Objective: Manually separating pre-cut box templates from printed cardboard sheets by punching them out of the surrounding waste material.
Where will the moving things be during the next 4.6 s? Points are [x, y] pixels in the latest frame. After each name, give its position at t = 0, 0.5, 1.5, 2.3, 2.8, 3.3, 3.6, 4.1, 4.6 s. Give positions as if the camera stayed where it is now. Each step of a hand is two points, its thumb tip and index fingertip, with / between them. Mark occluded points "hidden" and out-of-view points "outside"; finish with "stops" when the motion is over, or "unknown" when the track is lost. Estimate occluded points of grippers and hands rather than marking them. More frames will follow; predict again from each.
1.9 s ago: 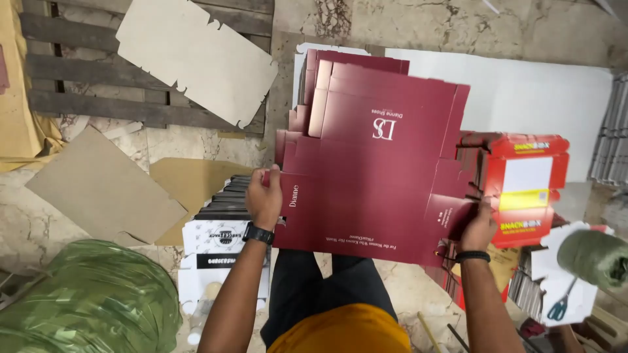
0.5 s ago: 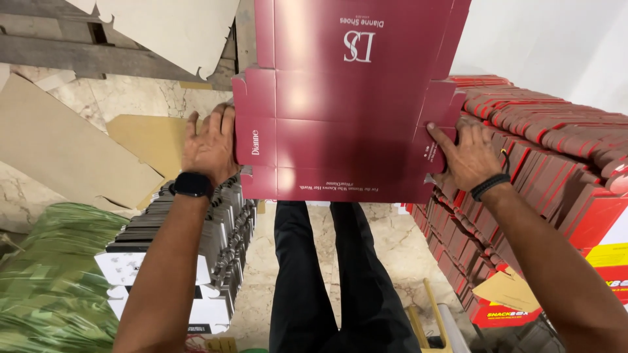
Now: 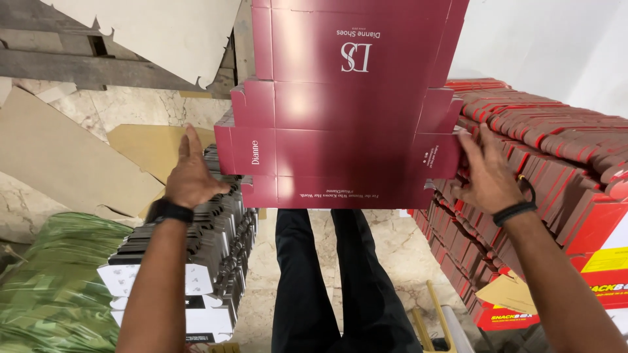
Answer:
left hand: [230, 190]/[183, 123] [238, 141]/[226, 139] [206, 155]/[193, 150] outside/[314, 351] outside outside outside outside outside
right hand: [459, 185]/[462, 132] [451, 151]/[456, 145] [480, 137]/[486, 135] unknown

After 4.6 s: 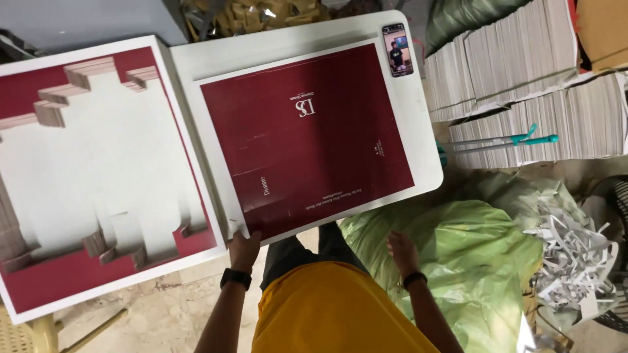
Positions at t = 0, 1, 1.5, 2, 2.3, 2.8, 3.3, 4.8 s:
batch of white-bordered maroon printed sheets: [308, 140] [299, 144] [301, 143] [299, 139] [303, 140] [307, 136] [311, 133] [289, 129]
left hand: [265, 232]/[244, 233] [257, 230]/[240, 233] [252, 233]/[240, 238] [250, 227]/[239, 231] [251, 228]/[238, 234] [249, 227]/[241, 233] [251, 226]/[246, 232] [297, 238]/[290, 232]
right hand: [390, 236]/[391, 231] [406, 166]/[414, 154] [405, 175]/[416, 161] [403, 178]/[415, 171] stops

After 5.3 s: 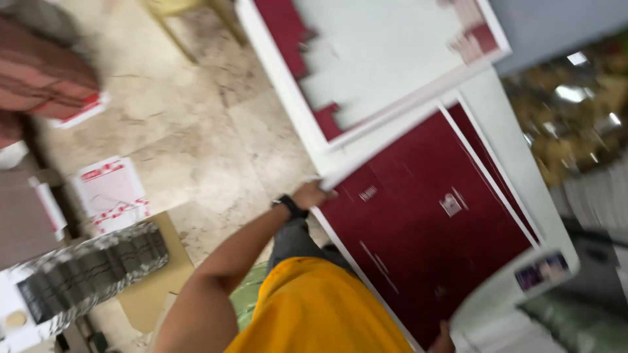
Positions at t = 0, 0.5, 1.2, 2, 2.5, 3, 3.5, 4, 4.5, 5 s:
batch of white-bordered maroon printed sheets: [424, 224] [423, 214] [431, 222] [424, 216] [428, 216] [433, 219] [428, 213] [437, 211] [433, 213] [447, 220]
left hand: [339, 193]/[329, 189] [360, 236]/[343, 231] [360, 265]/[351, 257] [405, 309]/[442, 290] [393, 311]/[437, 284] [398, 315]/[435, 282] [395, 311]/[432, 278] [402, 303]/[441, 281] [402, 304]/[441, 280] [437, 292]/[471, 249]
right hand: [435, 310]/[426, 316] [428, 304]/[447, 302] [366, 253]/[400, 220] [421, 331]/[406, 319] [421, 338]/[400, 321] [434, 333]/[408, 325] [415, 320]/[392, 327] [422, 322]/[400, 330] [421, 332]/[407, 328] [457, 307]/[439, 321]

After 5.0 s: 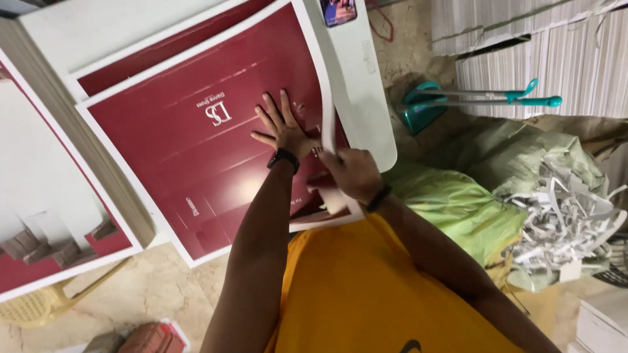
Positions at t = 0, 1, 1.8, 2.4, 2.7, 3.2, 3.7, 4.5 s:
batch of white-bordered maroon printed sheets: [224, 135] [224, 141] [226, 136] [223, 123] [225, 123] [221, 117] [201, 156] [247, 135]
left hand: [327, 139]/[280, 89] [309, 118]/[249, 81] [288, 120]/[251, 82] [260, 42]/[182, 34] [263, 45]/[183, 31] [256, 52]/[179, 41] [217, 99]/[211, 75] [148, 135]/[127, 140]
right hand: [324, 149]/[341, 165] [315, 100]/[324, 102] [308, 110]/[313, 104] [321, 99]/[328, 101] [321, 106]/[324, 101] [300, 110]/[314, 108] [247, 190]/[261, 164] [332, 97]/[350, 85]

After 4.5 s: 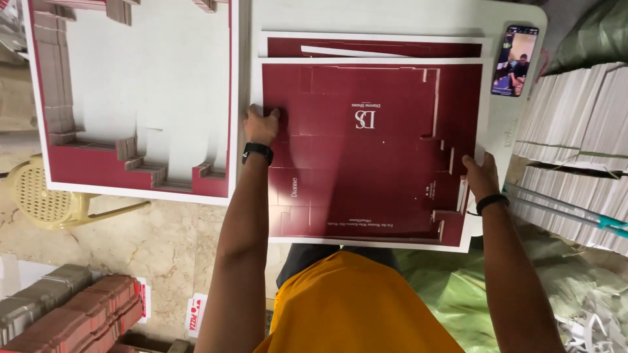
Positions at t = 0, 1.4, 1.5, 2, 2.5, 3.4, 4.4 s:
batch of white-bordered maroon printed sheets: [365, 152] [368, 151] [359, 146] [357, 147] [359, 147] [352, 148] [349, 151]
left hand: [279, 112]/[255, 108] [284, 122]/[267, 132] [271, 118]/[257, 124] [274, 147]/[256, 146] [277, 146]/[264, 154] [272, 181]/[248, 165] [272, 186]/[250, 177]
right hand: [463, 155]/[477, 152] [304, 109]/[302, 123] [300, 113]/[301, 126] [279, 156]/[292, 174] [278, 160]/[288, 170] [273, 188]/[288, 212] [270, 194]/[287, 204]

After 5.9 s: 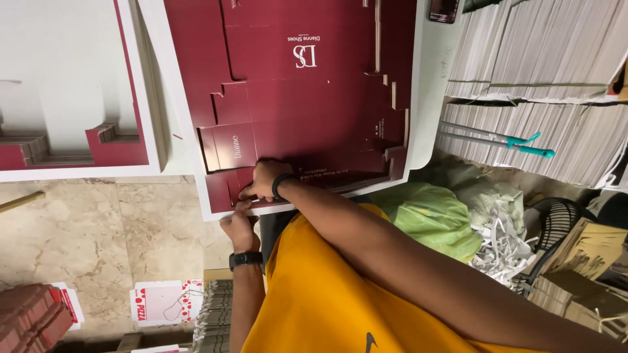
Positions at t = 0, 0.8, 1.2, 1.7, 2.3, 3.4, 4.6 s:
batch of white-bordered maroon printed sheets: [299, 90] [299, 93] [293, 94] [300, 95] [302, 85] [302, 79] [313, 89]
left hand: [250, 201]/[245, 202] [226, 182]/[218, 189] [227, 188]/[217, 198] [223, 182]/[213, 195] [223, 181]/[200, 184] [213, 124]/[183, 118] [203, 138]/[182, 126]
right hand: [241, 193]/[259, 197] [236, 195]/[260, 182] [240, 189]/[258, 187] [237, 191]/[255, 190] [248, 188]/[259, 188] [227, 119]/[241, 136] [388, 143]/[384, 146]

